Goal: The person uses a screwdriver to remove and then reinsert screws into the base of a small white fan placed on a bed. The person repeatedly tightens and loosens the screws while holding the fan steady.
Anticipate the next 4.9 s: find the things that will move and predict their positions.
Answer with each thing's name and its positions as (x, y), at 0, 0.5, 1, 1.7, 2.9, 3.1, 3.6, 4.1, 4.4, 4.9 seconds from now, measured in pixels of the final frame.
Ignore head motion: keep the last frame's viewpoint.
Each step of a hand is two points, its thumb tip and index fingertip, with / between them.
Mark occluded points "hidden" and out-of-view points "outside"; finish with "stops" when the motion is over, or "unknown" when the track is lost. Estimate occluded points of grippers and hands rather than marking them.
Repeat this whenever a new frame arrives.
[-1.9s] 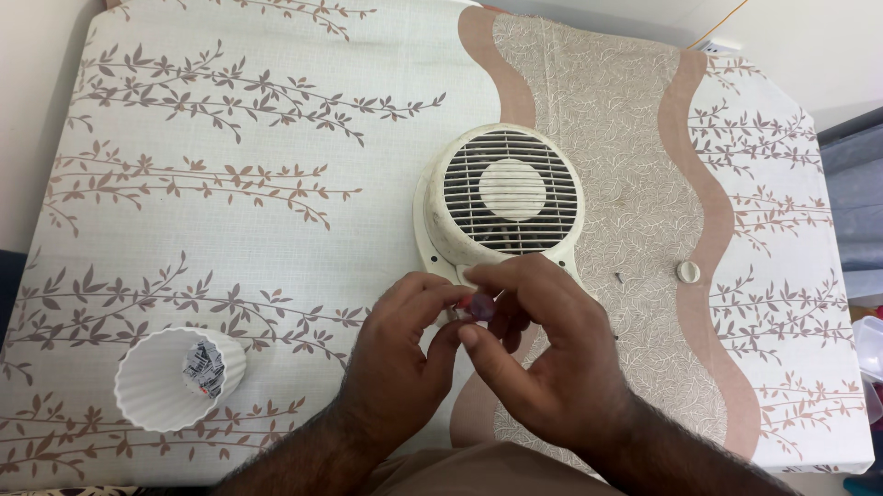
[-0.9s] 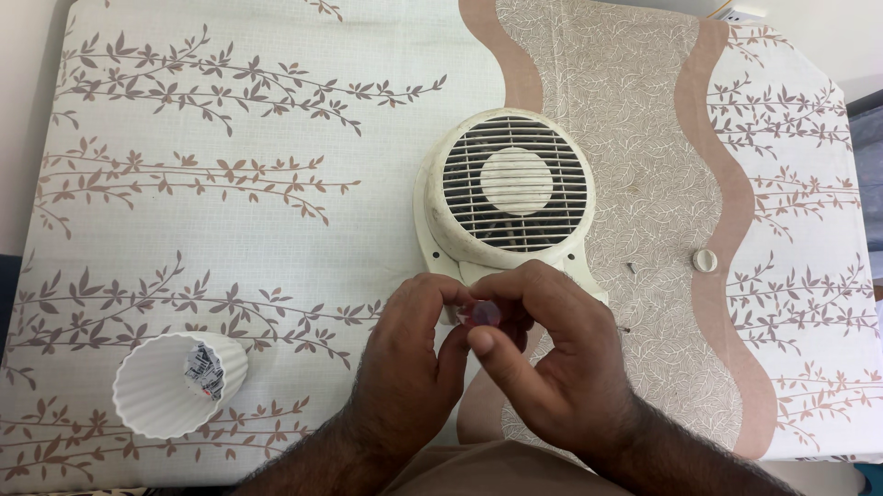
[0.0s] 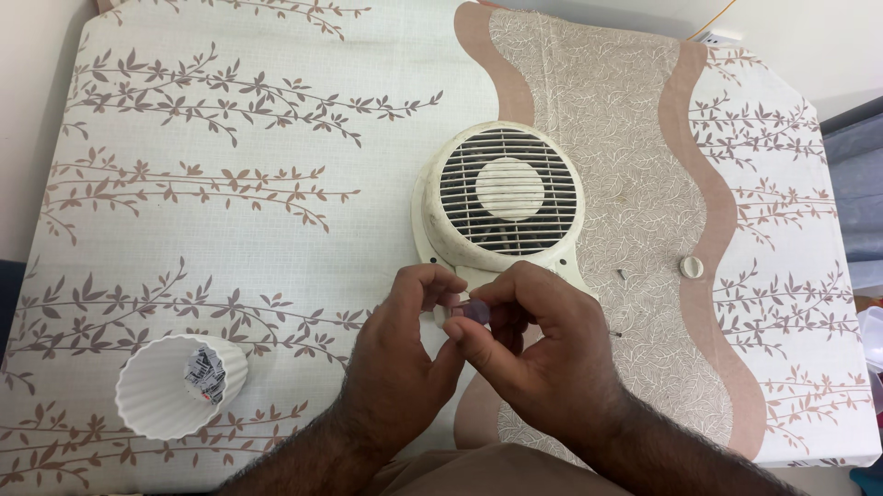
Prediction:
red screwdriver with purple cap: (472, 313) (474, 313) (473, 312) (473, 320) (472, 327) (475, 324) (481, 324) stops
left hand: (473, 328)/(452, 282) (463, 329)/(456, 310) (484, 328)/(444, 302) (468, 336)/(469, 311) (471, 341)/(462, 326) (481, 347)/(473, 325) (476, 338)/(462, 322) (488, 350)/(453, 317) (478, 347)/(463, 334) (490, 357)/(477, 324)
right hand: (455, 328)/(479, 317) (446, 335)/(483, 309) (464, 335)/(477, 312) (473, 340)/(469, 308) (479, 351)/(472, 324) (472, 343)/(489, 329) (478, 358)/(470, 309) (466, 348)/(497, 343) (455, 353)/(499, 340) (468, 349)/(495, 342)

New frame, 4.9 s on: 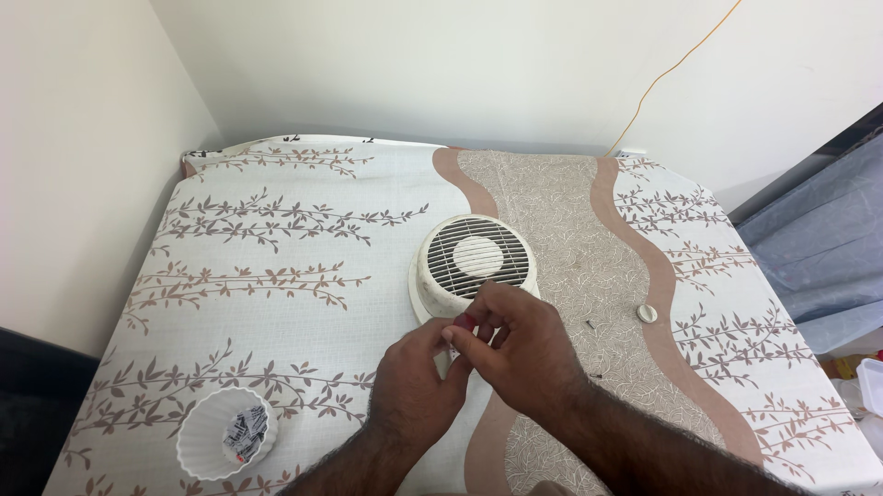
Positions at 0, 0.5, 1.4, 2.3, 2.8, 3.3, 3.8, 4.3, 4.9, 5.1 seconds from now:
left hand: (472, 351)/(461, 331) (462, 342)/(457, 335) (459, 343)/(453, 334) (456, 344)/(448, 333) (469, 350)/(445, 329) (454, 348)/(446, 336) (471, 351)/(453, 329) (458, 342)/(449, 339) (463, 344)/(445, 334) (461, 348)/(448, 336)
right hand: (453, 336)/(471, 331) (451, 337)/(454, 301) (451, 339)/(447, 306) (458, 331)/(448, 307) (449, 338)/(466, 332) (455, 340)/(453, 300) (457, 336)/(462, 322) (461, 338)/(454, 300) (453, 344)/(464, 331) (451, 340)/(469, 330)

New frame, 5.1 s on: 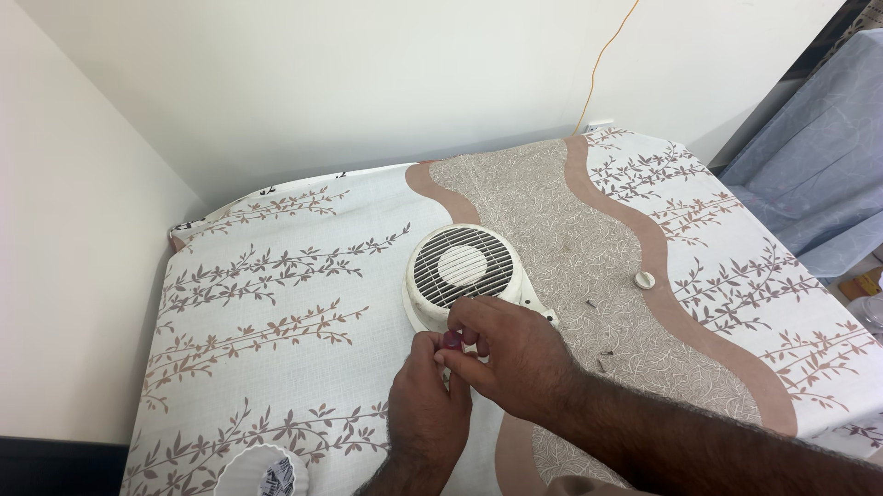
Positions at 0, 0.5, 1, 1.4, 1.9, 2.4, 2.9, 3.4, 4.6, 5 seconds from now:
right hand: (445, 358)/(461, 344) (448, 354)/(452, 340) (448, 361)/(454, 328) (453, 355)/(451, 342) (448, 359)/(455, 332) (450, 356)/(448, 338) (442, 357)/(464, 344) (457, 357)/(443, 337) (452, 357)/(451, 337) (455, 357)/(465, 348)

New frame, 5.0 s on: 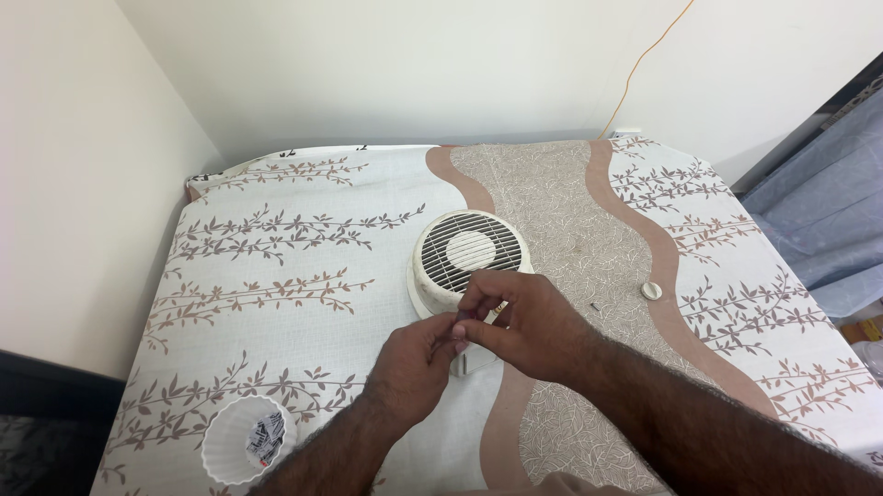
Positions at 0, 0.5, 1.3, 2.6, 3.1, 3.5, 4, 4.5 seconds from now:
red screwdriver with purple cap: (462, 322) (463, 322) (457, 344) (458, 340) (454, 347) (457, 347) (459, 336) (457, 344)
left hand: (462, 343)/(465, 334) (461, 378)/(449, 329) (476, 366)/(460, 341) (473, 370)/(451, 350) (471, 371)/(454, 350) (472, 371)/(453, 350) (474, 371)/(456, 350) (482, 358)/(459, 322)
right hand: (459, 331)/(470, 324) (456, 337)/(450, 315) (437, 330)/(488, 325) (460, 349)/(451, 335) (446, 339)/(487, 321) (437, 317)/(492, 323) (467, 345)/(464, 334) (431, 336)/(500, 329)

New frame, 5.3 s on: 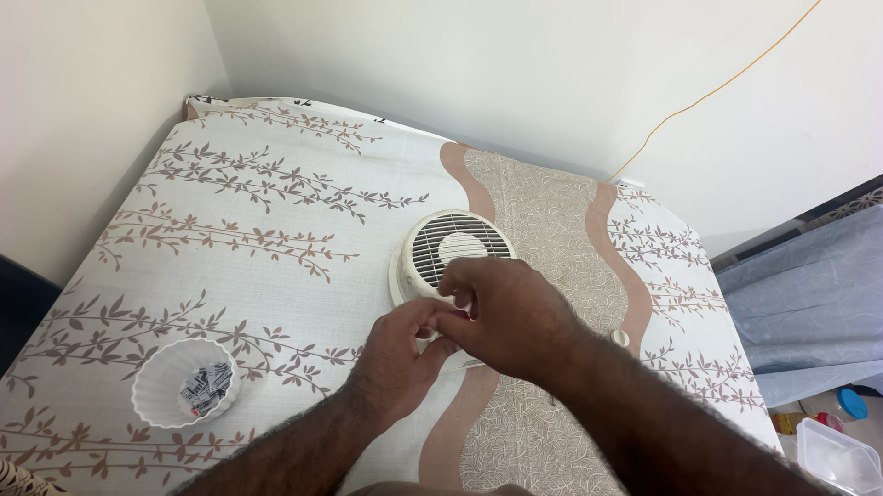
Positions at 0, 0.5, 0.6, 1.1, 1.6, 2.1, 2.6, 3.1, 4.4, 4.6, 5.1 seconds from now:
red screwdriver with purple cap: (444, 325) (454, 321) (454, 318) (442, 336) (445, 332) (453, 319) (458, 321) (447, 334) (447, 337) (454, 328) (447, 343)
left hand: (460, 340)/(457, 320) (446, 338)/(457, 333) (445, 337)/(456, 337) (471, 345)/(452, 321) (459, 343)/(453, 330) (466, 356)/(456, 313) (467, 344)/(449, 327) (463, 342)/(462, 324) (447, 366)/(432, 343) (444, 364)/(433, 334) (443, 365)/(435, 343)
right hand: (430, 316)/(448, 304) (441, 343)/(445, 334) (444, 338)/(459, 336) (424, 312)/(485, 334) (439, 312)/(462, 318) (440, 339)/(461, 330) (430, 318)/(478, 345) (433, 312)/(481, 343) (430, 304)/(483, 338) (440, 338)/(436, 308) (434, 334)/(484, 328)

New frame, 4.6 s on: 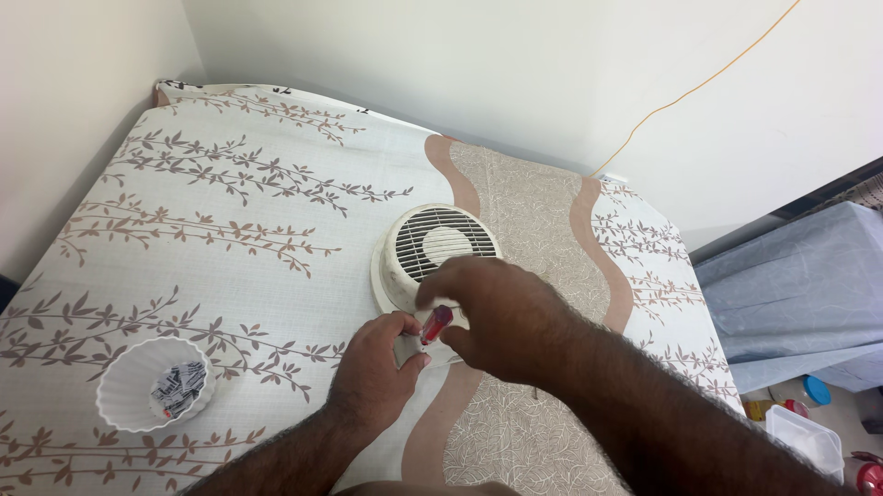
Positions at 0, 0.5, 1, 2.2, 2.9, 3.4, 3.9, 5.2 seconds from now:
red screwdriver with purple cap: (436, 324) (429, 339) (434, 320) (426, 335) (425, 345) (427, 334) hidden hidden
left hand: (426, 360)/(416, 329) (426, 360)/(417, 338) (427, 361)/(418, 336) (425, 361)/(420, 330) (424, 365)/(410, 349) (426, 362)/(415, 344) (425, 362)/(410, 341) (448, 343)/(439, 336)
right hand: (421, 335)/(417, 303) (415, 330)/(467, 323) (423, 335)/(444, 310) (433, 345)/(437, 344) (413, 307)/(468, 345) (428, 344)/(456, 336) (408, 310)/(466, 347) (419, 312)/(472, 342)

